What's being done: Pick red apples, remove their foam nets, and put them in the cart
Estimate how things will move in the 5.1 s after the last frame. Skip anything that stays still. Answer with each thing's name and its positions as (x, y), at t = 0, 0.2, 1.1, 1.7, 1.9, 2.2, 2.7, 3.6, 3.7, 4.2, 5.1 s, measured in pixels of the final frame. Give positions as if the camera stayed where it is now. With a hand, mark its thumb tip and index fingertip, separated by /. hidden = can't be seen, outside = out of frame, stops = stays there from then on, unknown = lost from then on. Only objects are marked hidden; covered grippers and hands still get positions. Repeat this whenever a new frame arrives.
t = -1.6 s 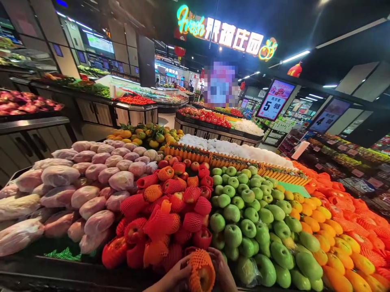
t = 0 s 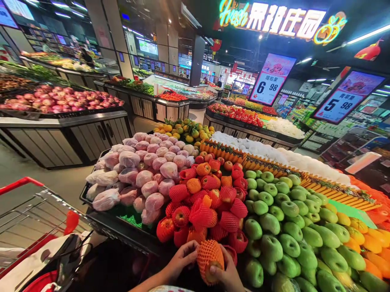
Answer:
red apple in orange foam net: (210, 261) (198, 260) (213, 259) (231, 269) (229, 266) (223, 257) (223, 213) (224, 169) (224, 169) (224, 169) hidden
orange foam net: hidden hidden hidden hidden hidden hidden hidden hidden hidden (227, 202) (256, 236)
left hand: (197, 251)/(197, 254) (192, 241)/(189, 247) (204, 270)/(210, 244) (223, 275)/(224, 249) (221, 276)/(223, 248) (213, 272)/(217, 243) (186, 251)/(195, 240) (190, 250)/(198, 243) (191, 252)/(199, 245) (200, 254)/(205, 234) (217, 247)/(217, 236)
right hand: (212, 269)/(209, 245) (199, 273)/(198, 246) (225, 248)/(221, 251) (249, 264)/(241, 246) unknown

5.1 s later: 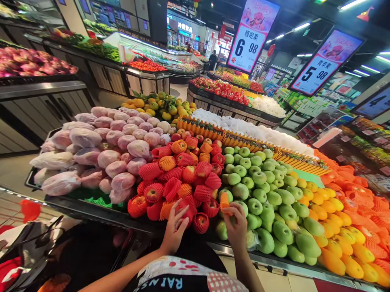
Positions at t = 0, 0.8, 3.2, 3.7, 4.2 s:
orange foam net: (224, 202) (225, 240) hidden (233, 167) hidden
red-yellow apple: hidden hidden (218, 143) (225, 145) (198, 226)
left hand: (187, 215)/(189, 206) (221, 239)/(223, 233) unknown
right hand: (227, 211)/(223, 211) (229, 237)/(228, 228) (217, 142)/(221, 144) (225, 149)/(228, 146) unknown

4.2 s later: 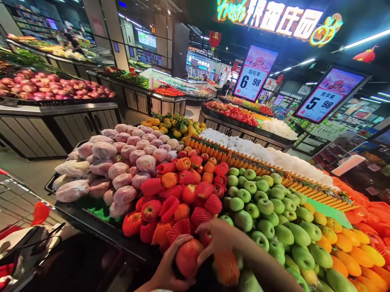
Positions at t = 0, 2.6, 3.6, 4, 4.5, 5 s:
orange foam net: hidden (223, 281) outside outside outside (225, 286)
red-yellow apple: (190, 258) (190, 234) (191, 229) (193, 230) (194, 230) hidden
apple in red foam net: hidden (212, 234) (214, 252) (215, 253) (221, 249) (234, 236)
left hand: (190, 280)/(190, 239) (176, 216)/(199, 225) (182, 207)/(202, 230) (183, 210)/(204, 233) (184, 210)/(206, 234) unknown

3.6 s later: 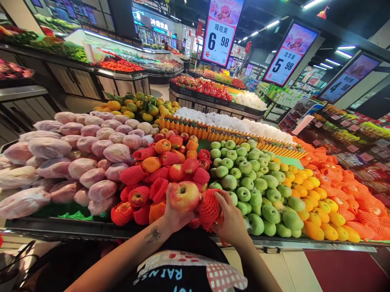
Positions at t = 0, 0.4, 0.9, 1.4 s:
orange foam net: (224, 240) (237, 238) (230, 229) (221, 228)
apple in red foam net: (208, 208) (210, 209) (213, 205) (223, 193)
right hand: (211, 223)/(210, 194) (220, 224)/(209, 196) (210, 223)/(215, 188) (232, 195)/(221, 190)

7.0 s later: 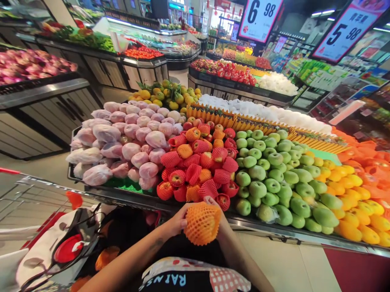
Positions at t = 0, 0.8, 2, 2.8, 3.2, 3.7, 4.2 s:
orange foam net: (202, 223) (245, 196) (218, 192) (245, 200) (253, 203) (256, 210) (255, 211)
red-yellow apple: (202, 222) (244, 196) (218, 194) (251, 203) (254, 206) (256, 214) (254, 214)
left hand: (186, 223)/(199, 207) (244, 207)/(235, 187) (214, 189)/(213, 182) (240, 190)/(235, 193) (254, 213)/(243, 193) (263, 226)/(245, 196) (256, 224)/(246, 193)
right hand: (204, 200)/(207, 205) (258, 211)/(260, 213) (218, 205)/(220, 186) (248, 211)/(253, 192) (259, 222)/(260, 196) (265, 200)/(256, 201) (268, 202)/(253, 197)

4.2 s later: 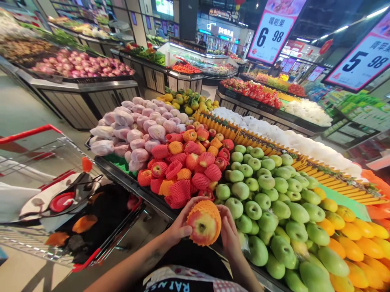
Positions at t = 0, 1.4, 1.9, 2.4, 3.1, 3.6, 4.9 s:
orange foam net: (205, 221) hidden (232, 134) (230, 136) hidden hidden hidden
red-yellow apple: (203, 225) hidden (231, 134) (230, 137) hidden hidden hidden

